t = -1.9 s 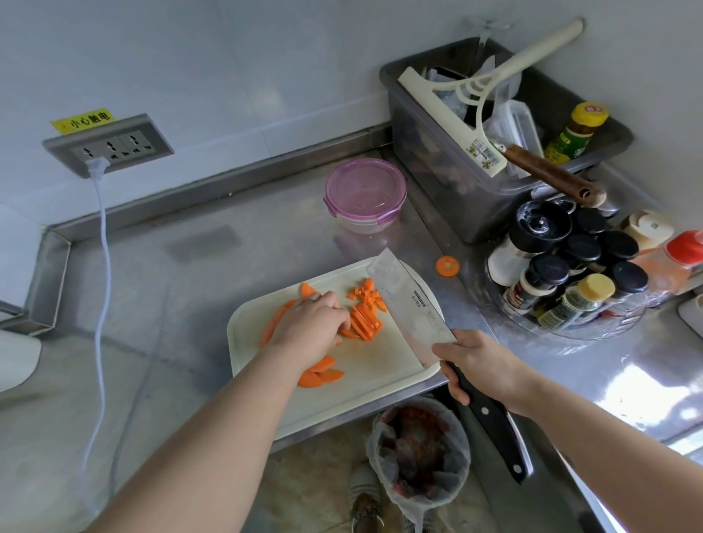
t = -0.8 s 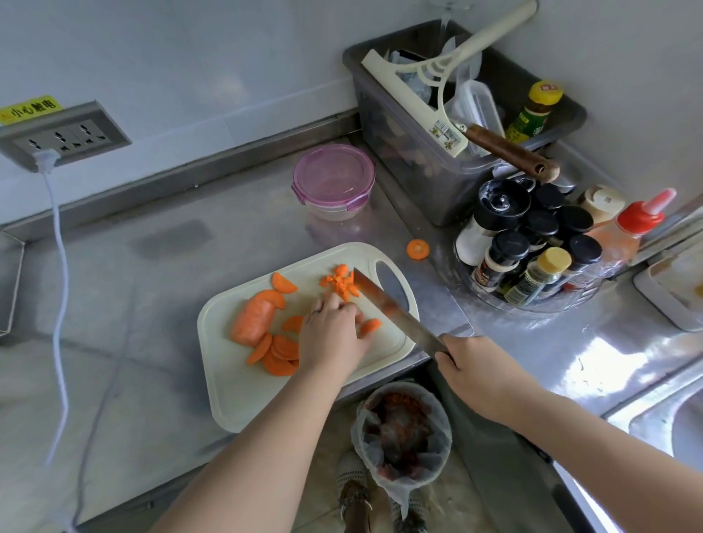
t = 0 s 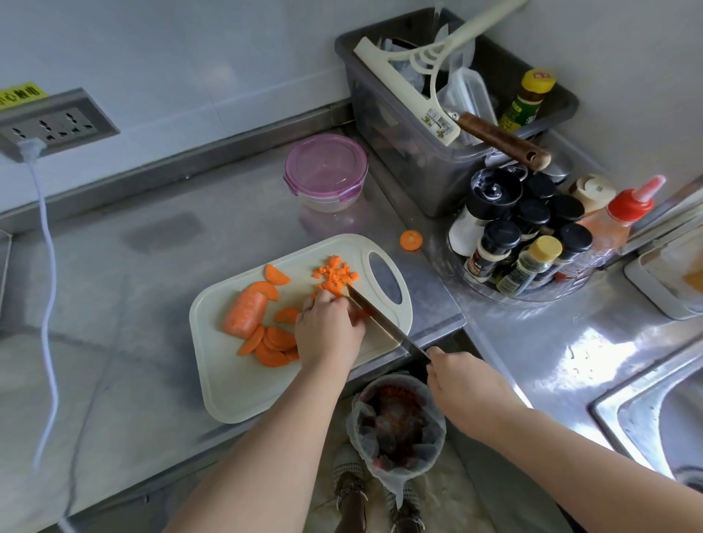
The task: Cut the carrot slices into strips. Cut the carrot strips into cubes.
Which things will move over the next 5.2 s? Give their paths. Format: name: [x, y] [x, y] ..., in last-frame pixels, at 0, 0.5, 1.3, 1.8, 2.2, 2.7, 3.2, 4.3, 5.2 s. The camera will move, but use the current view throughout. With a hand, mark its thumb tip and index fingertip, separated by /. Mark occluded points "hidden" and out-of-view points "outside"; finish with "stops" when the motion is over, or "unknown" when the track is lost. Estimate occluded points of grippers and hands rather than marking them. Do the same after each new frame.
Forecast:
kitchen knife with black handle: [391, 327] [391, 333] [389, 337] [387, 290] [382, 277] [382, 295] [389, 272] [394, 285] [371, 327]
bunch of carrot strips: [354, 310] [343, 300] [338, 298] [358, 299] [328, 290] [328, 290] [328, 290] [337, 312] [332, 326]
left hand: [359, 312]/[347, 309] [358, 316]/[345, 313] [354, 316]/[343, 315] [356, 301]/[350, 294] [333, 274]/[330, 271] [322, 257]/[341, 277] [289, 291]/[314, 275] [346, 321]/[336, 294] [338, 336]/[312, 305]
right hand: [430, 365]/[427, 359] [429, 366]/[434, 376] [434, 374]/[430, 369] [422, 313]/[427, 325] [416, 295]/[422, 307] [434, 350]/[426, 326] [417, 293]/[418, 299] [427, 315]/[440, 334] [398, 357]/[399, 375]

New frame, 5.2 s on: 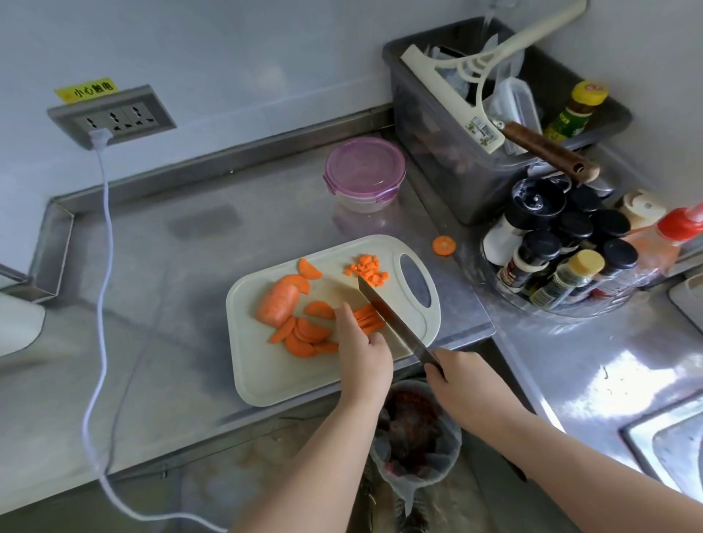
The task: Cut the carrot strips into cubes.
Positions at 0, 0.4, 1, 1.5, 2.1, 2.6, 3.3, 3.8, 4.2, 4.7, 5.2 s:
kitchen knife with black handle: [400, 326] [400, 325] [395, 323] [391, 315] [392, 315] [390, 315] [391, 315] [392, 315] [388, 310] [382, 317] [382, 320]
bunch of carrot strips: [367, 320] [364, 320] [365, 319] [358, 311] stops
left hand: [367, 332]/[343, 300] [365, 335]/[340, 303] [368, 332]/[351, 305] [363, 317]/[339, 290] [362, 324]/[338, 297] [366, 305]/[355, 296] [369, 308]/[357, 299] [369, 312]/[352, 287] [368, 312]/[355, 297] [364, 315]/[354, 308] [361, 340]/[357, 330]
right hand: [425, 359]/[425, 376] [423, 354]/[424, 369] [417, 353]/[418, 373] [419, 343]/[419, 359] [416, 343]/[412, 351] [415, 344]/[411, 352] [416, 343]/[412, 351] [415, 345]/[413, 353] [420, 338]/[413, 329] [414, 354]/[407, 338] [421, 361]/[411, 332]

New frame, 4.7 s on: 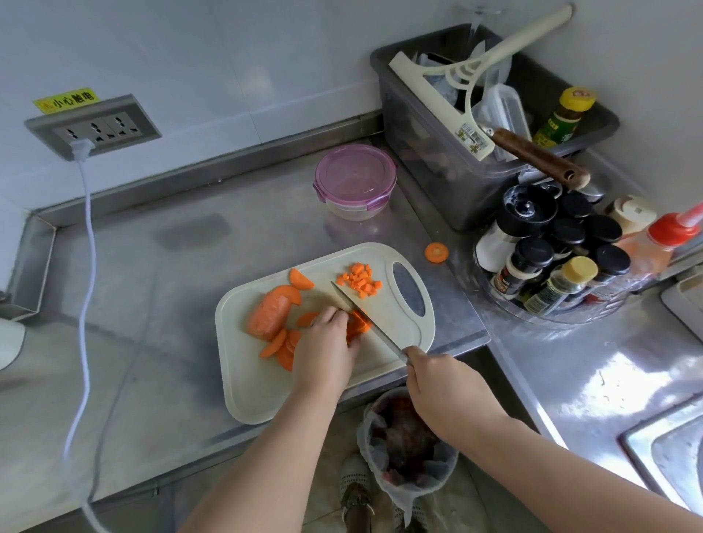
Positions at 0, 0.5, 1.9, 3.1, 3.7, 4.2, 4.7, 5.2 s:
left hand: [357, 326]/[347, 320] [354, 352]/[350, 342] [353, 345]/[344, 333] [356, 335]/[348, 324] [352, 331]/[340, 328] [349, 331]/[340, 325] [351, 332]/[340, 327] [349, 338]/[339, 332]
right hand: [409, 366]/[402, 349] [416, 373]/[406, 343] [411, 358]/[406, 351] [411, 341]/[413, 350] [406, 358]/[403, 352] [405, 361]/[402, 350] [410, 353]/[407, 350] [407, 351]/[404, 348]

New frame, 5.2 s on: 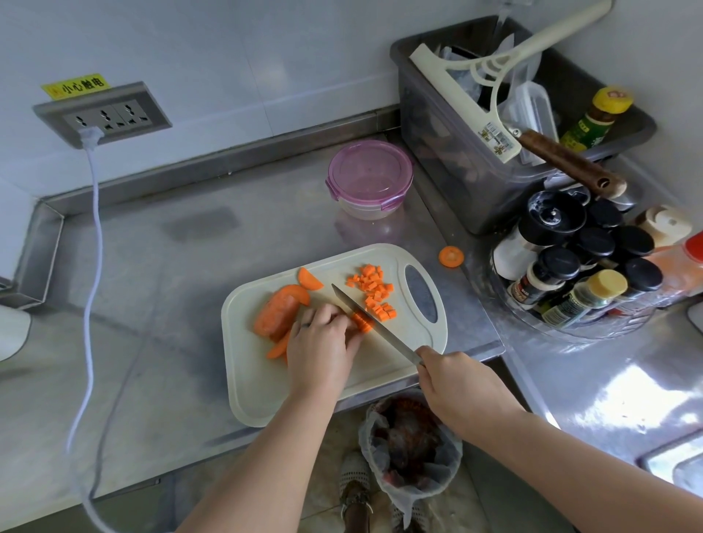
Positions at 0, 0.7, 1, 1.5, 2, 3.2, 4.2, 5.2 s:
kitchen knife with black handle: [382, 331] [379, 332] [378, 327] [395, 302] [410, 315] [386, 301] [380, 281] [398, 285]
bunch of carrot strips: [360, 323] [359, 325] [360, 324] [367, 304] hidden hidden hidden hidden
stack of half-moon carrot slices: [309, 279] [309, 279] [309, 279] [309, 279] hidden [303, 285] [312, 276] [345, 316]
left hand: [357, 342]/[347, 336] [357, 343]/[345, 334] [360, 339]/[348, 330] [364, 310]/[354, 302] [355, 276]/[374, 297] [287, 291]/[303, 278] [320, 279]/[321, 273] [350, 320]/[355, 304]
right hand: [418, 359]/[414, 355] [422, 372]/[413, 352] [417, 366]/[410, 357] [428, 328]/[429, 334] [431, 323]/[431, 309] [412, 323]/[424, 339] [399, 300]/[418, 318] [412, 300]/[436, 324]

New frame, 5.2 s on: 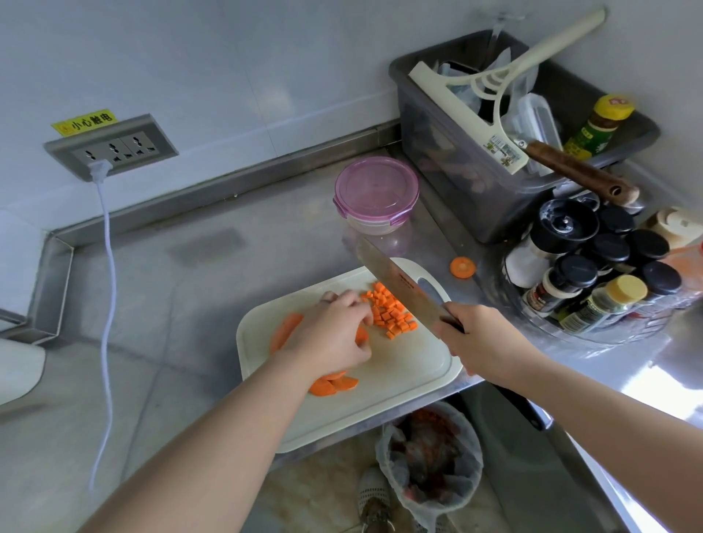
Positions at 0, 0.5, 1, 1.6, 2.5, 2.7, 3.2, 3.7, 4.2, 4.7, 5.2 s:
kitchen knife with black handle: [415, 301] [417, 306] [416, 312] [418, 312] [418, 314] [421, 312] [385, 334] [384, 345] [388, 324] [377, 339] [377, 340]
stack of half-moon carrot slices: [361, 334] [359, 345] [356, 355] [357, 351] [374, 363] [357, 328] [350, 334] [366, 342] stops
left hand: [368, 338]/[371, 321] [358, 345]/[366, 328] [352, 354]/[350, 317] [351, 345]/[348, 339] [369, 365]/[361, 343] [359, 335]/[349, 322] [341, 330]/[356, 336] [357, 341]/[368, 347] [357, 340]/[361, 340] stops
right hand: [430, 316]/[456, 339] [432, 320]/[457, 346] [431, 326]/[458, 351] [433, 329]/[460, 355] [432, 330]/[459, 356] [437, 330]/[463, 355] [412, 360]/[423, 381] [408, 376]/[407, 377] [418, 349]/[426, 368] [419, 381]/[409, 367] [418, 381]/[408, 364]

